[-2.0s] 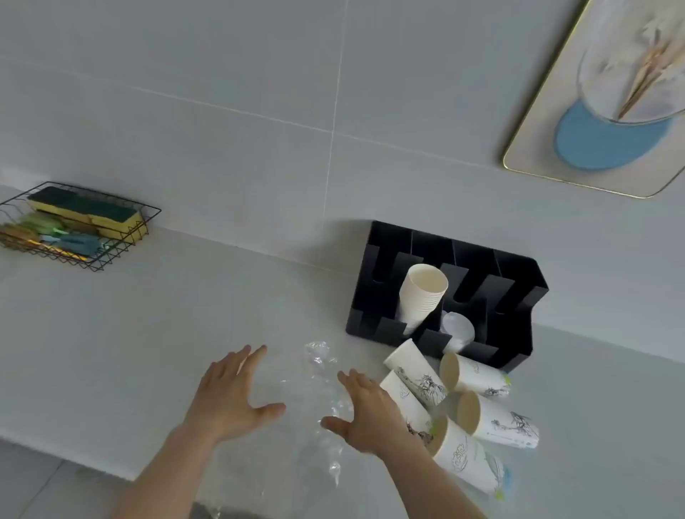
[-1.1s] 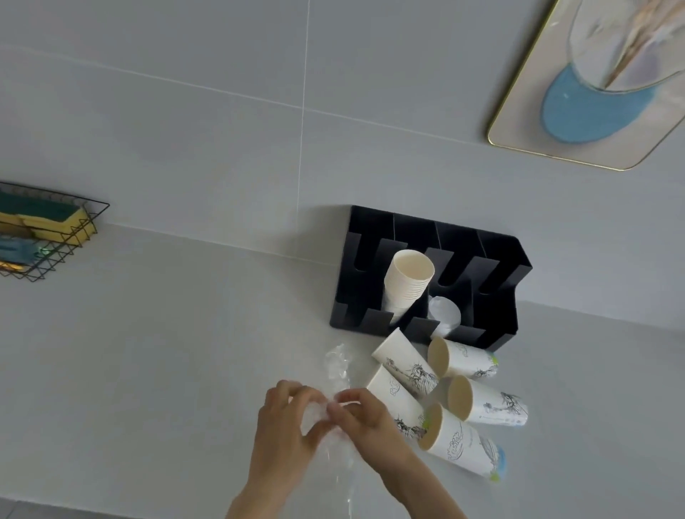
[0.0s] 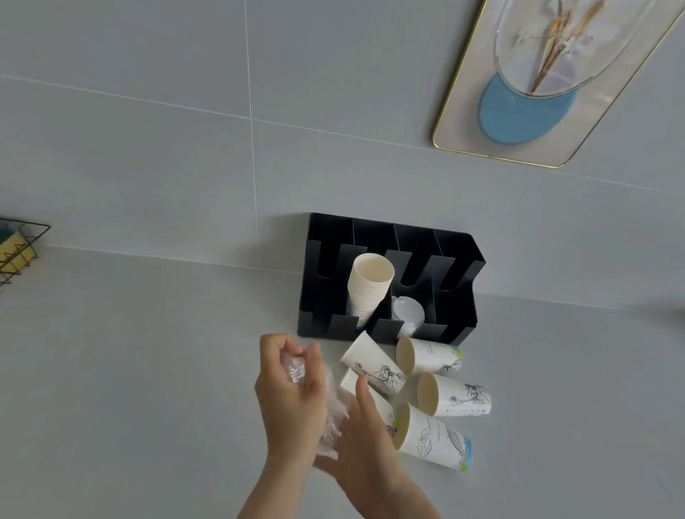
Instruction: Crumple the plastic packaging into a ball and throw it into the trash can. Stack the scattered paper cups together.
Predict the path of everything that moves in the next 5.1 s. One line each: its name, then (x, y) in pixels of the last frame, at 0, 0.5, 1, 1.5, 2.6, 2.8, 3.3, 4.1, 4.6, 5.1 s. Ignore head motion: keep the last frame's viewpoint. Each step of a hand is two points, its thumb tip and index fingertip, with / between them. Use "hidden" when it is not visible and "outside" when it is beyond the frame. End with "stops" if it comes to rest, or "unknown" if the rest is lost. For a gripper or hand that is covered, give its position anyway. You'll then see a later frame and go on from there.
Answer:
clear plastic packaging: (319, 394) (338, 389) (352, 405) (367, 422) outside outside outside hidden hidden hidden
right hand: (355, 370)/(317, 376) (337, 352)/(329, 381) (340, 348)/(290, 385) (363, 428)/(353, 411) outside outside outside outside outside/(243, 461) (415, 456)/(418, 416)

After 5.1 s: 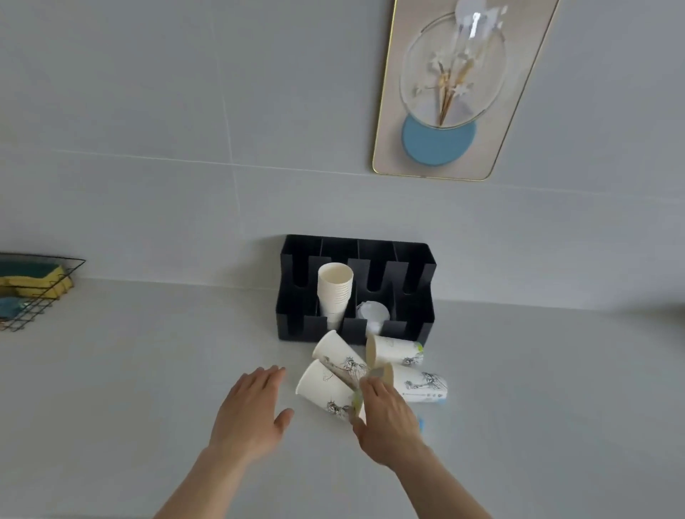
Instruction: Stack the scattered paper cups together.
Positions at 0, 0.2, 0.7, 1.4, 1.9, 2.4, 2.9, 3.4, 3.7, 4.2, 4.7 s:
white printed paper cup: (326, 391) (326, 391) (326, 391) (321, 403) (327, 382) (325, 390) (338, 403) (335, 400) (336, 401) (330, 402) (330, 400)
white printed paper cup: (366, 412) (366, 412) (366, 412) (366, 412) (363, 413) (369, 335) (333, 363) (338, 384) (339, 384) (330, 387) hidden
white printed paper cup: (415, 384) (415, 384) (415, 384) (415, 384) (415, 384) (415, 384) (415, 384) (422, 421) (418, 417) (351, 361) (336, 386)
left hand: (293, 400)/(283, 360) (324, 405)/(316, 364) (344, 409)/(334, 372) (279, 425)/(312, 388) (314, 398)/(318, 349) (335, 413)/(324, 351) (342, 414)/(319, 359) (345, 420)/(335, 366) (349, 419)/(337, 368) (352, 416)/(338, 372) (345, 410)/(330, 366)
right hand: (352, 413)/(358, 383) (381, 421)/(388, 385) (381, 421)/(383, 386) (350, 432)/(357, 383) (352, 421)/(366, 374) (361, 344)/(387, 312) (323, 386)/(348, 335) (415, 440)/(399, 382) (404, 454)/(393, 389) (337, 370)/(361, 323) (328, 383)/(347, 349)

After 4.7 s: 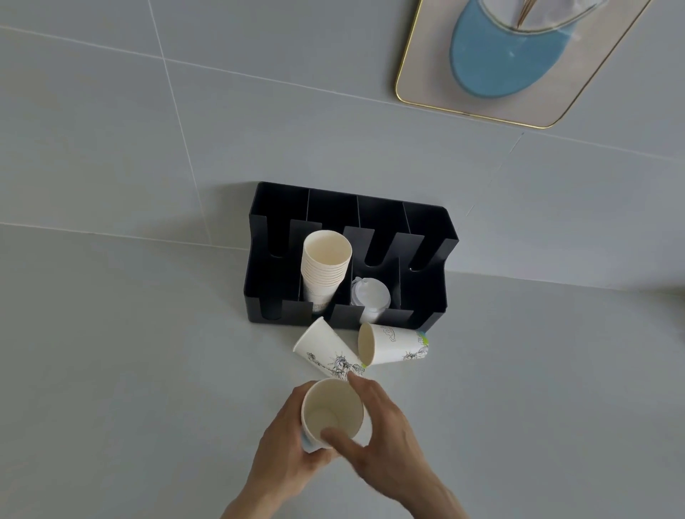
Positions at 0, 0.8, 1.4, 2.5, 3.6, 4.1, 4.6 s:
white printed paper cup: (323, 428) (305, 421) hidden (296, 421) (301, 421) (305, 417) (308, 414)
white printed paper cup: (332, 413) (307, 404) hidden (309, 402) hidden hidden hidden
white printed paper cup: (327, 349) (335, 342) (313, 399) (285, 376) (311, 402) stops
left hand: (344, 451)/(326, 390) (325, 449)/(303, 384) (325, 446)/(302, 400) (330, 429)/(306, 380) (330, 442)/(296, 373) (325, 443)/(303, 374) (328, 439)/(309, 372)
right hand: (326, 428)/(350, 368) (327, 369)/(347, 332) (315, 425)/(341, 353) (305, 411)/(313, 368) (319, 397)/(321, 360) (384, 376)/(386, 323) (375, 376)/(395, 324)

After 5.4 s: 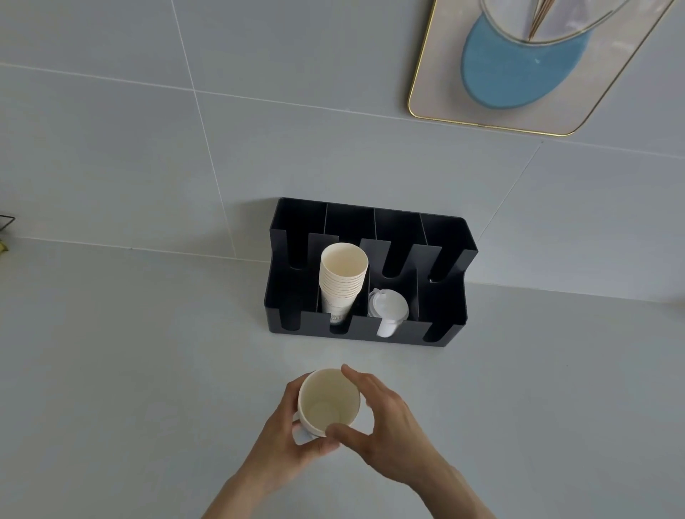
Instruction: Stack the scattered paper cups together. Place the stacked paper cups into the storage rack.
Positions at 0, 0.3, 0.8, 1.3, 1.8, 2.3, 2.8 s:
white printed paper cup: (322, 418) (324, 417) (327, 418) (329, 413) (358, 277) (355, 224) (345, 265)
white printed paper cup: (329, 401) (328, 401) (329, 400) (331, 395) (361, 240) (358, 189) (346, 246)
left hand: (347, 441)/(319, 375) (346, 446)/(316, 371) (290, 381)/(289, 393) (302, 378)/(308, 392) (334, 212)/(339, 239) (335, 160)/(337, 184) (322, 244)/(328, 244)
right hand: (326, 425)/(342, 360) (327, 427)/(344, 360) (363, 388)/(364, 405) (361, 393)/(350, 397) (393, 223)/(385, 242) (391, 175)/(384, 191) (370, 245)/(362, 245)

